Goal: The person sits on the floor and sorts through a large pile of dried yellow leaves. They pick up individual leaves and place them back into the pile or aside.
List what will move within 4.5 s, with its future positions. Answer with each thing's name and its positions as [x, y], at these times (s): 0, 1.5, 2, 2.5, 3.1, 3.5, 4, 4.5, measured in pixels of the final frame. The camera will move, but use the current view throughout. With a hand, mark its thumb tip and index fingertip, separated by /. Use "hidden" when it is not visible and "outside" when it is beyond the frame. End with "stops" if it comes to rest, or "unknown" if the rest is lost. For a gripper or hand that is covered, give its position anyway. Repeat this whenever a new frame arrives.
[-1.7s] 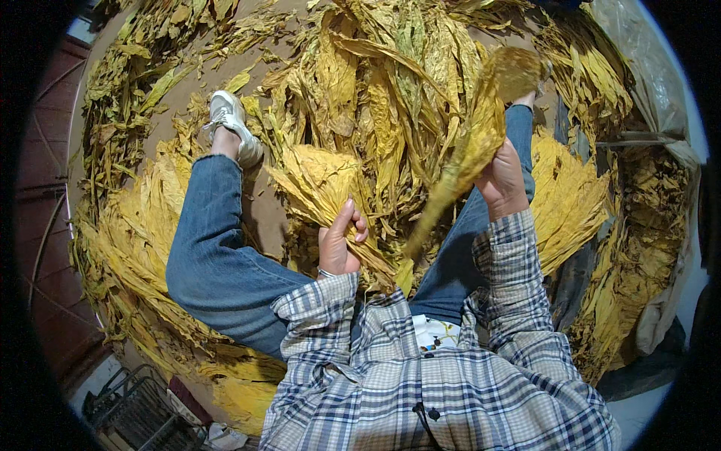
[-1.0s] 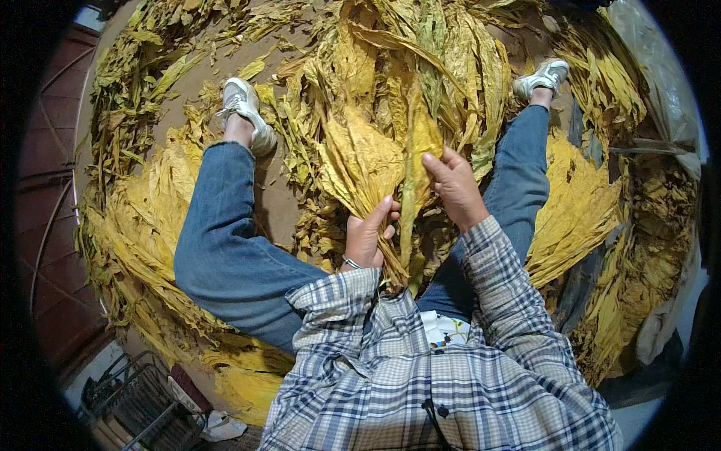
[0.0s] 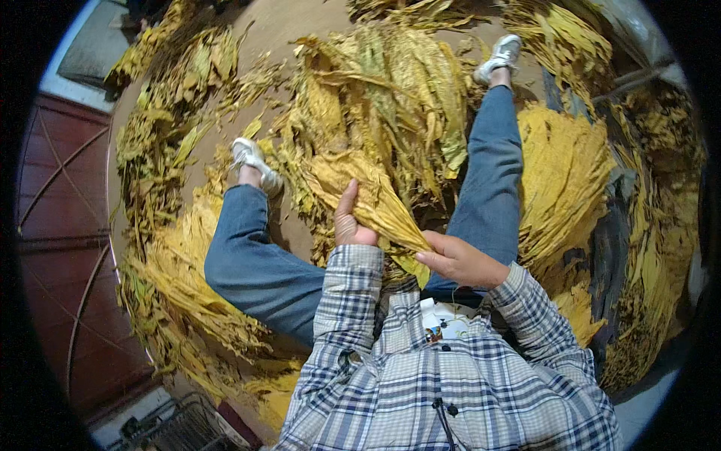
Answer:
bundle of yellow leaves: [363, 201] [559, 292] [554, 292] hidden hidden hidden hidden hidden
spotted yellow leaf: hidden hidden hidden [380, 159] [375, 163] [355, 189] [360, 184] [355, 171]
left hand: [350, 182]/[355, 177] [334, 198]/[337, 206] [355, 214]/[357, 211] [366, 207]/[366, 206] [363, 198]/[365, 193] [352, 198]/[354, 193] [360, 195]/[358, 193] [356, 197]/[354, 199]
right hand: [417, 256]/[411, 250] [537, 333]/[542, 333] [580, 267]/[580, 273] [386, 173]/[391, 173] [379, 172]/[378, 165] [367, 188]/[367, 183] [371, 183]/[375, 189] [385, 169]/[385, 177]

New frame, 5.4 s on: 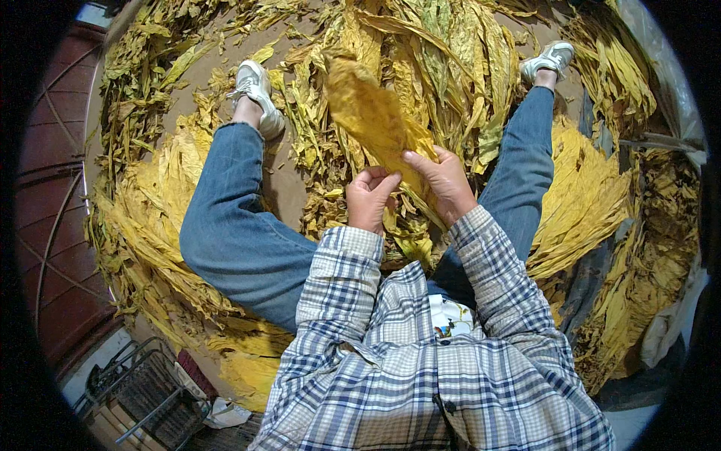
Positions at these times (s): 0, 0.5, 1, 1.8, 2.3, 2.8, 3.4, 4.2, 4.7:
spotted yellow leaf: [381, 126] [420, 141] [497, 127] [407, 125] [338, 151] [345, 144] [383, 129] [377, 133] [383, 131]
thin folded tan leaf: hidden hidden hidden hidden [389, 66] [383, 175] [421, 132] [373, 145] [433, 126]
left hand: [395, 173]/[391, 170] [408, 173]/[404, 173] [399, 181]/[394, 176] [397, 198]/[409, 194] [353, 173]/[367, 166] [384, 176]/[387, 166] [401, 187]/[403, 190] [387, 180]/[393, 178] [383, 173]/[384, 160]
right hand: [405, 155]/[406, 148] [411, 156]/[411, 154] [486, 129]/[474, 131] [416, 114]/[409, 116] [428, 115]/[432, 117] [404, 189]/[405, 185] [440, 91]/[441, 98] [398, 199]/[406, 199] [435, 174]/[427, 170]

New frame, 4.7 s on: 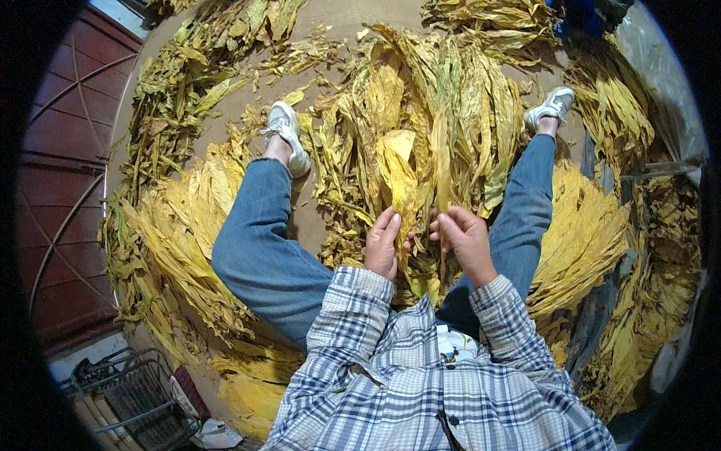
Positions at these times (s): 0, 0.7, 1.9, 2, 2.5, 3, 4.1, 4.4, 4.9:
spotted yellow leaf: [399, 178] [365, 196] [281, 220] [299, 207] [357, 229] [379, 240] [237, 342] [264, 378] hidden
thin folded tan leaf: [442, 175] [388, 213] hidden hidden hidden hidden hidden hidden hidden
left hand: [397, 215]/[399, 205] [380, 218]/[378, 213] [293, 281]/[307, 276] [306, 279]/[318, 274] [329, 291]/[334, 285] [341, 302]/[348, 298] [266, 377]/[266, 370] [293, 385]/[294, 386] [290, 302]/[279, 292]
right hand: [442, 217]/[436, 214] [408, 250]/[409, 251] [277, 233]/[281, 242] [295, 222]/[299, 231] [384, 171]/[386, 183] [429, 170]/[429, 177] [458, 197]/[446, 197] [450, 207]/[445, 205] [438, 197]/[438, 204]

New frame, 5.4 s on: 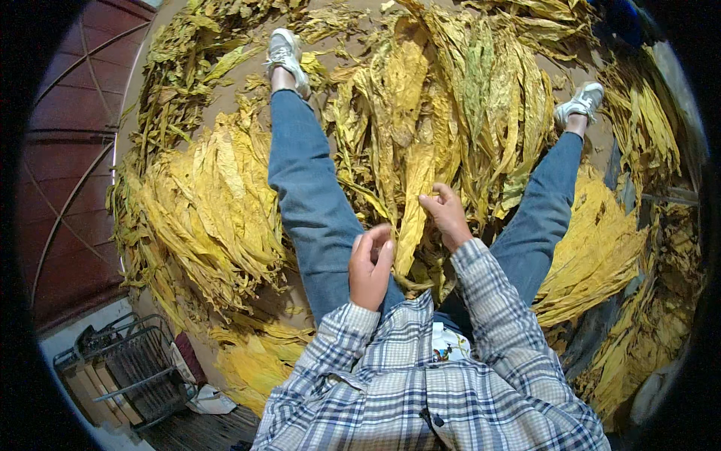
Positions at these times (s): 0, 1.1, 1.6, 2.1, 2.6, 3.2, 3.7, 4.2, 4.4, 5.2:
narrow bright yellow leaf: [416, 203] [237, 328] [257, 337] hidden hidden hidden hidden hidden hidden hidden
bunch of yellow-green leaves: hidden hidden hidden [359, 126] [359, 126] [360, 115] [381, 43] [470, 139] [473, 144] [463, 138]
left hand: [390, 244]/[388, 229] [252, 351]/[261, 342] [287, 356]/[281, 356] [285, 230]/[276, 216] [357, 157]/[350, 151] [363, 152]/[348, 149] [415, 152]/[393, 136] [447, 215]/[442, 215] [449, 228]/[446, 227] [432, 214]/[446, 224]
right hand: [421, 196]/[427, 191] [466, 204]/[459, 199] [474, 205]/[467, 201] [381, 226]/[390, 215] [402, 281]/[407, 281] [426, 251]/[420, 263] [424, 247]/[418, 258] [472, 217]/[461, 215] [469, 210]/[464, 207] [482, 209]/[477, 202]

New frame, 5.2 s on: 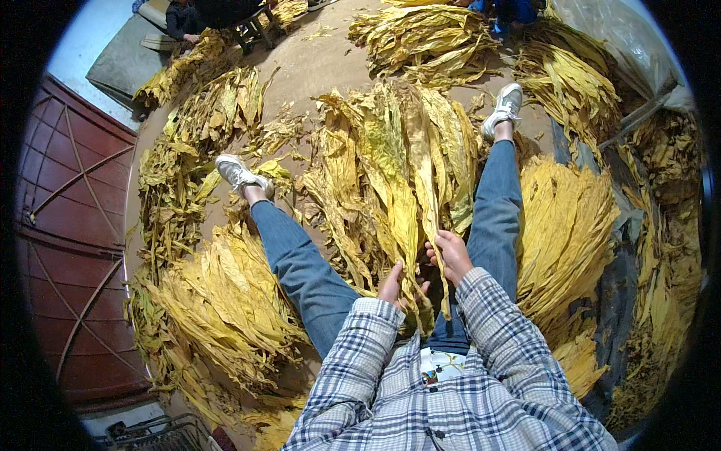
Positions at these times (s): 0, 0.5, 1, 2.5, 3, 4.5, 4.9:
large golden leaf: [426, 186] [407, 205] [397, 140] [417, 252] [412, 275] [377, 311] [387, 293]
left hand: [398, 260]/[415, 263] [398, 232]/[403, 229] [392, 207]/[386, 184] [387, 289]/[388, 284] [358, 327]/[361, 323] [319, 367]/[316, 361] [376, 307]/[372, 297]
right hand: [436, 235]/[432, 232] [419, 259]/[414, 256] [414, 189]/[407, 187] [446, 238]/[427, 235] [457, 211]/[454, 212] [405, 251]/[388, 264] [403, 247]/[383, 266]

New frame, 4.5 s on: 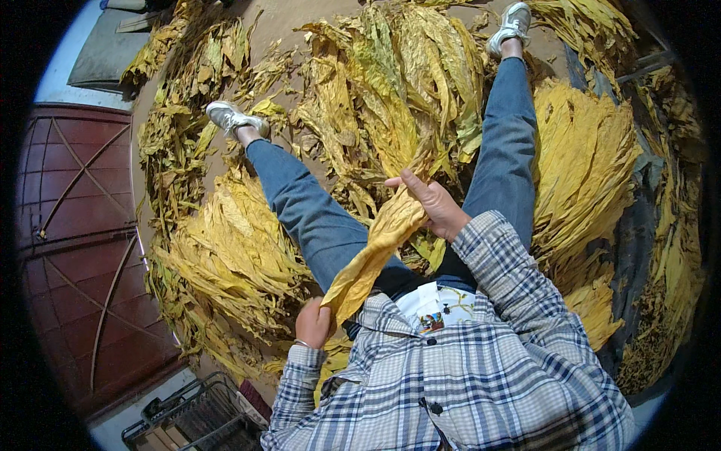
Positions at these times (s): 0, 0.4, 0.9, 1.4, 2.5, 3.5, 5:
large golden leaf: [381, 242] [389, 222] [370, 219] [384, 222] [395, 237] [393, 241] [349, 132]
left hand: [326, 307]/[324, 300] [378, 239]/[374, 227] [323, 211]/[337, 204] [344, 212]/[343, 201] [394, 223]/[404, 216] [401, 229]/[408, 226] [212, 81]/[225, 73]
right hand: [407, 173]/[390, 189] [403, 169]/[384, 191] [405, 190]/[397, 188] [414, 169]/[406, 162] [433, 152]/[431, 148] [409, 195]/[414, 206] [413, 175]/[402, 161]

